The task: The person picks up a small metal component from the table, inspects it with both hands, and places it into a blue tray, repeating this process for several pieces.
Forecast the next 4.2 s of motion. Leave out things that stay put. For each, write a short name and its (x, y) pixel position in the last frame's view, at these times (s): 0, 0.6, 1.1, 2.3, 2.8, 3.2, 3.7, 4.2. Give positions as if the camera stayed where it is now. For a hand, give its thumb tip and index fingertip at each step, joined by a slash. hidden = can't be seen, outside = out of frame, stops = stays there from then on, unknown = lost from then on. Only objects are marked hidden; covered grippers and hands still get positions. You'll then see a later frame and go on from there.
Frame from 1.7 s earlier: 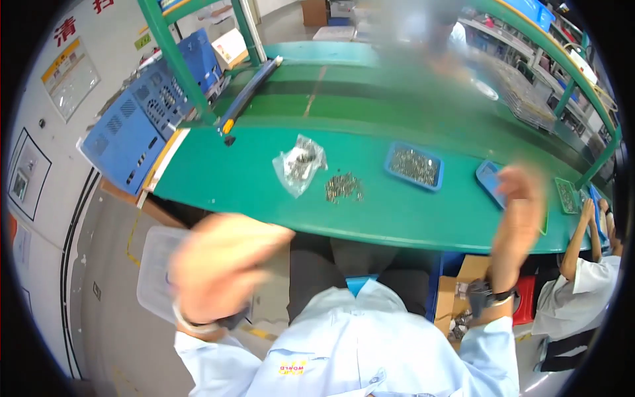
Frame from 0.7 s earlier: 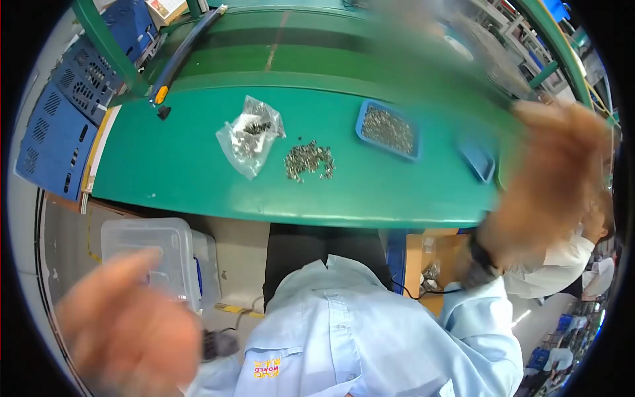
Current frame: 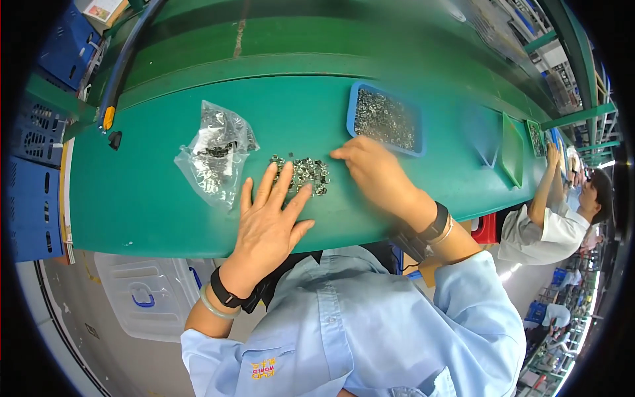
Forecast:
small metal component: hidden hidden (346, 196) (353, 198) (360, 194) (369, 192) (367, 193) (362, 196)
left hand: (304, 222)/(305, 186) (311, 215)/(316, 187) (344, 200)/(342, 195) (345, 198)/(355, 195) (354, 195)/(362, 193) (356, 191)/(366, 189) (358, 193)/(369, 191) (353, 196)/(366, 197)
right hand: (352, 167)/(336, 154) (343, 180)/(339, 170) (357, 204)/(358, 193) (362, 206)/(367, 195) (368, 203)/(372, 190) (374, 198)/(377, 186) (374, 200)/(377, 189) (368, 202)/(371, 192)

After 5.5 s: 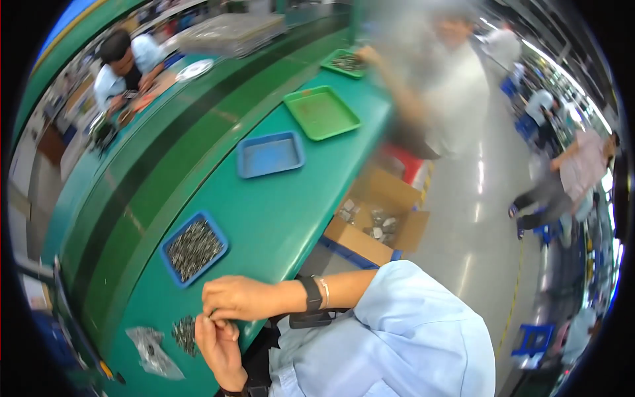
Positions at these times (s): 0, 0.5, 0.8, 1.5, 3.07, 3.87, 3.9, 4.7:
small metal component: (208, 317) (219, 297) (216, 285) hidden (231, 280) (228, 293) (229, 293) (222, 300)
left hand: (205, 316)/(215, 316) (212, 298)/(219, 296) (212, 287)/(224, 286) (212, 278)/(225, 279) (222, 283)/(229, 284) (216, 295)/(224, 295) (215, 295)/(224, 295) (210, 302)/(220, 303)
right hand: (216, 318)/(212, 311) (229, 297)/(228, 291) (227, 290)/(225, 285) (227, 281)/(229, 278) (238, 281)/(232, 275) (233, 293)/(228, 289) (233, 293)/(228, 289) (227, 301)/(222, 296)

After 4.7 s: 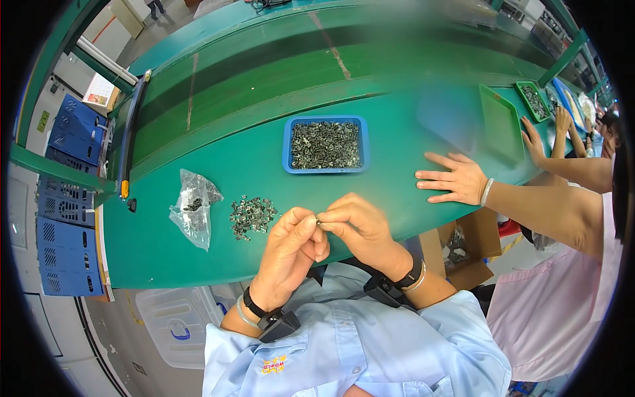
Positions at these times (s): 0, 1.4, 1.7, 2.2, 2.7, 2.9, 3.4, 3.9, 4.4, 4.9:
small metal component: hidden hidden hidden (283, 206) (297, 222) (300, 224) (304, 228) (306, 226) (312, 233) (306, 219)
left hand: (306, 215)/(314, 223) (252, 235)/(259, 219) (245, 238)/(255, 226) (260, 237)/(269, 230) (289, 219)/(299, 222) (289, 221)/(300, 224) (293, 225)/(304, 224) (302, 229)/(305, 221) (304, 234)/(311, 229) (299, 219)/(307, 218)
right hand: (323, 226)/(323, 219) (287, 204)/(278, 195) (309, 203)/(302, 195) (290, 210)/(285, 202) (304, 225)/(296, 216) (307, 229)/(301, 218) (312, 231)/(308, 221) (315, 229)/(312, 220) (318, 236)/(316, 227) (315, 224)/(313, 214)

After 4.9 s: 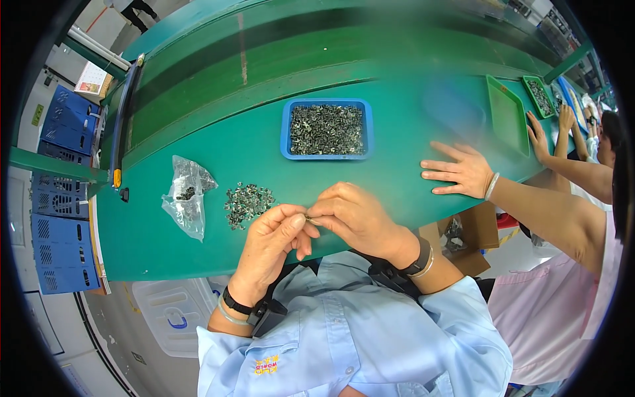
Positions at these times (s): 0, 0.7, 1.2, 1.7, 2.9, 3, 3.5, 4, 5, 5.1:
small metal component: (308, 217) (307, 217) (301, 220) (297, 228) (290, 237) (290, 235) (291, 232) (292, 231) hidden hidden
left hand: (300, 217)/(308, 216) (297, 215)/(301, 215) (290, 217)/(298, 220) (286, 224)/(293, 228) (276, 229)/(284, 237) (276, 228)/(283, 236) (276, 228)/(285, 234) (281, 228)/(285, 230) (258, 233)/(250, 210) (254, 232)/(246, 210)
right hand: (317, 223)/(315, 213) (312, 219)/(310, 211) (309, 221)/(308, 214) (304, 231)/(302, 225) (295, 239)/(296, 235) (296, 237)/(296, 233) (296, 235)/(298, 231) (294, 234)/(297, 230) (287, 213)/(281, 204) (287, 214)/(282, 205)

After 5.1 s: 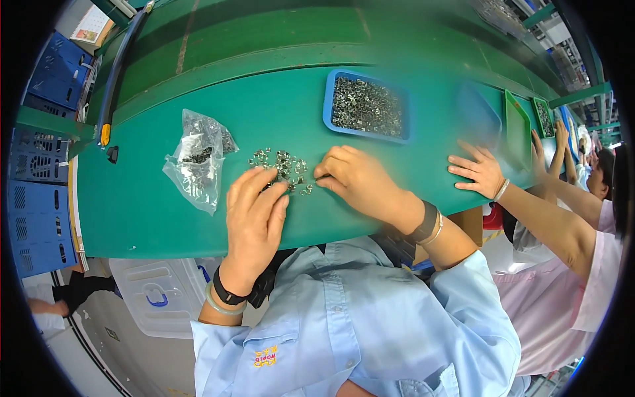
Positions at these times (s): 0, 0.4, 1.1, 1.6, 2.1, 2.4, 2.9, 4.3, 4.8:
small metal component: (316, 179) (330, 192) (339, 194) (345, 196) (345, 196) (350, 202) (348, 207) hidden hidden
small metal component: hidden hidden hidden hidden hidden hidden hidden (325, 178) (331, 200)
left hand: (287, 202)/(283, 175) (321, 192)/(331, 193) (327, 190)/(336, 195) (336, 192)/(343, 198) (337, 193)/(341, 198) (340, 198)/(346, 202) (338, 204)/(343, 200) (268, 199)/(278, 197) (328, 193)/(334, 196)
right hand: (322, 184)/(319, 174) (336, 199)/(331, 188) (344, 198)/(345, 189) (349, 200)/(351, 191) (350, 201)/(352, 193) (355, 208)/(358, 199) (350, 210)/(353, 205) (337, 171)/(339, 160) (340, 208)/(341, 196)

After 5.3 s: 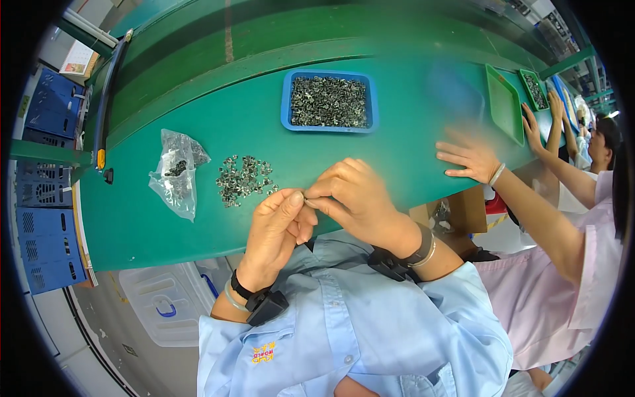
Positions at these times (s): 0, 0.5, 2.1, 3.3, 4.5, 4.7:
small metal component: (305, 198) (301, 197) (323, 186) (313, 187) (320, 189) (322, 189)
left hand: (294, 195)/(306, 198) (289, 196)/(304, 194) (311, 184)/(326, 187) (305, 181)/(312, 181) (309, 182)/(313, 187) (312, 181)/(314, 187)
right hand: (313, 204)/(314, 196) (311, 201)/(306, 191) (332, 191)/(333, 181) (326, 190)/(326, 182) stops

